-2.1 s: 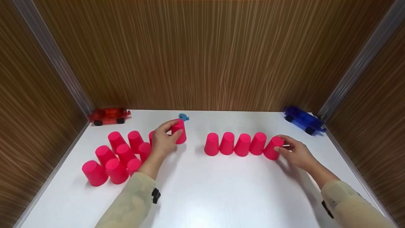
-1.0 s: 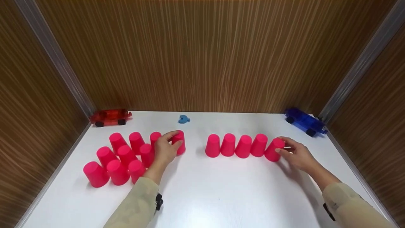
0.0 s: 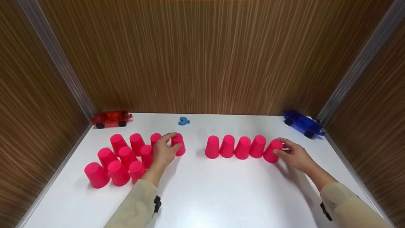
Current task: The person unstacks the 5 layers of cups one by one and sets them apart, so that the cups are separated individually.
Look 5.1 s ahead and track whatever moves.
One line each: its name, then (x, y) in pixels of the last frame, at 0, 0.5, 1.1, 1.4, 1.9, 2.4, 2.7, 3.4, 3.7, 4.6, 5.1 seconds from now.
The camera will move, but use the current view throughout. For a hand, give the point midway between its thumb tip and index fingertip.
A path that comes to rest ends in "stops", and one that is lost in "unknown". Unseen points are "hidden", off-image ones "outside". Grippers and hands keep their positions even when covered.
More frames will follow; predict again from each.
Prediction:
pink plastic cup: (213, 147) (213, 147) (213, 147) (213, 147) (212, 147) (208, 150) (194, 157) (171, 162) (170, 161) stops
left hand: (183, 137) (191, 129) (216, 134) (217, 136) (219, 137) (213, 141) (199, 147) (176, 152) (175, 150) (175, 149) (191, 132)

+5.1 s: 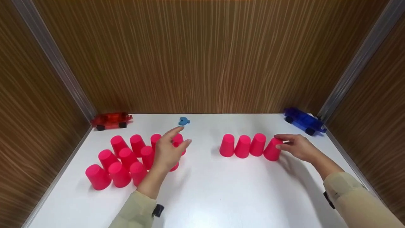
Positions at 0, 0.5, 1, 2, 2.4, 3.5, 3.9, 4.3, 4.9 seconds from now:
pink plastic cup: (227, 145) (227, 145) (228, 145) (203, 157) (187, 166) (163, 177) stops
left hand: (191, 132) (226, 128) (235, 136) (209, 147) (191, 156) (168, 166) (168, 164) (168, 164) (168, 159)

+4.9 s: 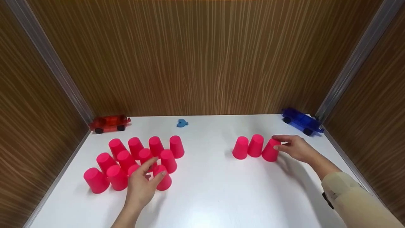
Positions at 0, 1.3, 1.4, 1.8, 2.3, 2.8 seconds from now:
pink plastic cup: (240, 148) (240, 148) (240, 148) (241, 148) (214, 146) (199, 147)
left hand: (166, 161) (247, 136) (248, 137) (247, 139) (220, 136) (204, 137)

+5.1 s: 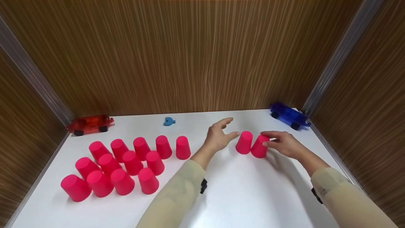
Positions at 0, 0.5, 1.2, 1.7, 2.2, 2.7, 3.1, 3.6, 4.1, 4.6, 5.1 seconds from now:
pink plastic cup: (244, 142) (245, 142) (225, 149) (200, 159) (186, 176) (182, 178) stops
pink plastic cup: (260, 146) (260, 146) (260, 146) (260, 146) (260, 146) (260, 146) (260, 147) (232, 150) (201, 157) (194, 159) (194, 160)
left hand: (239, 123) (252, 133) (231, 137) (206, 148) (192, 164) (187, 169) stops
right hand: (265, 137) (265, 137) (265, 137) (265, 137) (265, 136) (265, 137) (264, 137) (237, 140) (203, 146) (195, 150) (200, 150)

